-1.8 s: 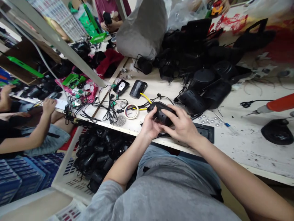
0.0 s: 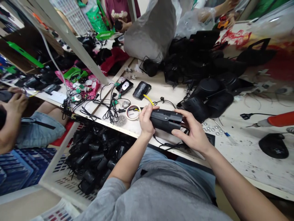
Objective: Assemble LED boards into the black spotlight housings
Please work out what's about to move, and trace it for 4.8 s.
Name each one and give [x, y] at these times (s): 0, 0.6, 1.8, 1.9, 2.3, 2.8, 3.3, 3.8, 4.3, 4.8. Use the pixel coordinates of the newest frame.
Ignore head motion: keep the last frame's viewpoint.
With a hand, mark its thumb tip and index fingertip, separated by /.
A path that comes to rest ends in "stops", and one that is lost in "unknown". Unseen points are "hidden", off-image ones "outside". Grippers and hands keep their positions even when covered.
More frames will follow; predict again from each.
black spotlight housing with bracket: [166, 120] [168, 116] [170, 120] [169, 120] [169, 120] [169, 120] [168, 121] [166, 119] [166, 115] [162, 110]
left hand: [150, 101]/[158, 108] [156, 102]/[156, 103] [173, 138]/[166, 107] [173, 136]/[165, 105] [169, 134]/[167, 103] [168, 134]/[168, 103] [168, 134]/[168, 103] [169, 130]/[166, 100] unknown
right hand: [169, 131]/[173, 110] [169, 127]/[171, 112] [177, 130]/[162, 112] [174, 130]/[163, 110] [172, 131]/[162, 110] [171, 130]/[163, 112] [170, 131]/[162, 114] [166, 132]/[160, 112] [164, 123]/[170, 101] [162, 112]/[165, 114]

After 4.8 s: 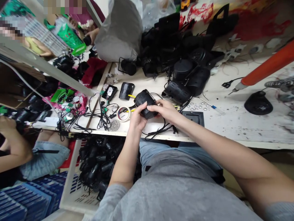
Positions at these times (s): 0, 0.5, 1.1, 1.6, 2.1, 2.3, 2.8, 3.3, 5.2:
black spotlight housing with bracket: [146, 104] [148, 104] [149, 103] [145, 108] [153, 115] [152, 119] [162, 120] [157, 111] [77, 112]
left hand: [147, 102]/[146, 100] [149, 101]/[148, 100] [148, 101]/[148, 100] [144, 105]/[142, 104] [160, 129]/[145, 104] [156, 129]/[145, 106] [162, 129]/[152, 102] [160, 121]/[148, 106] [70, 111]/[66, 113]
right hand: [146, 106]/[151, 106] [147, 108]/[152, 104] [148, 114]/[155, 102] [156, 111]/[156, 114] [156, 117]/[158, 102] [162, 124]/[154, 124] [156, 122]/[153, 101] [152, 121]/[152, 92] [152, 134]/[153, 139]

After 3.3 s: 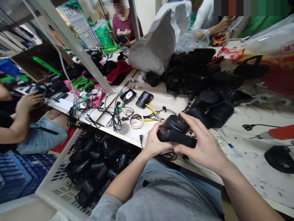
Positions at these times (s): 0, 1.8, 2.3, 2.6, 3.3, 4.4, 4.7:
black spotlight housing with bracket: [176, 131] [94, 104] stops
round white LED board: [129, 95] [129, 95] [129, 95] [129, 95] [129, 95] [137, 74] [156, 108]
small green circuit board with power cord: [122, 93] [122, 93] [122, 93] [122, 93] [122, 100] [127, 63] [149, 97]
left hand: [178, 144]/[168, 124] [88, 101]/[84, 102] [136, 89]/[134, 84] [137, 87]/[135, 85] [122, 107]/[123, 102] [125, 64]/[126, 58] [150, 90]/[146, 83]
right hand: [175, 143]/[179, 114] [164, 152]/[163, 157] [170, 156]/[164, 156] [170, 155]/[165, 155] [167, 156]/[164, 157] [179, 141]/[175, 143] [155, 121]/[160, 100]

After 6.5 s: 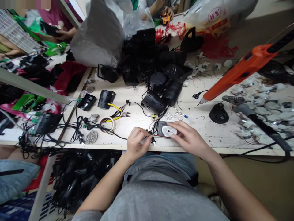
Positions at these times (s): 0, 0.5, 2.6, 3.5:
small green circuit board with power cord: [150, 134] hidden hidden [150, 141]
soldering iron: [261, 124] [261, 124] hidden [213, 173]
left hand: [151, 135]/[151, 137] [165, 141]/[167, 139] [166, 139]/[167, 142] [166, 139]/[166, 142]
right hand: [171, 134]/[165, 125] [169, 128]/[172, 123] unknown

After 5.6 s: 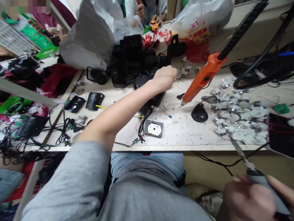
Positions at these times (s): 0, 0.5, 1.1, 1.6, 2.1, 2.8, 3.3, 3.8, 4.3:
soldering iron: hidden hidden [208, 174] [186, 172] [184, 172] [188, 174] [182, 168] [180, 165] [176, 167]
small motor with thin wires: hidden hidden [139, 119] [128, 131] [125, 130] hidden hidden hidden hidden
left hand: [171, 85]/[171, 86] [177, 87]/[177, 91] [138, 111]/[134, 110] [129, 125]/[126, 123] [126, 122]/[123, 110] [150, 136]/[149, 139] stops

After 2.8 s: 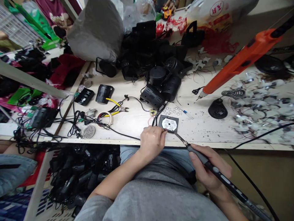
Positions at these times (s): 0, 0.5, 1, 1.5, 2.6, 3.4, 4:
soldering iron: [216, 172] [209, 164] [205, 161] [201, 163] [219, 170] [215, 171] [207, 165]
right hand: [192, 151]/[191, 147] [186, 146]/[185, 142] [184, 145]/[182, 140] [182, 145]/[180, 142] [195, 149]/[194, 145] [190, 150]/[190, 147] [184, 147]/[183, 143]

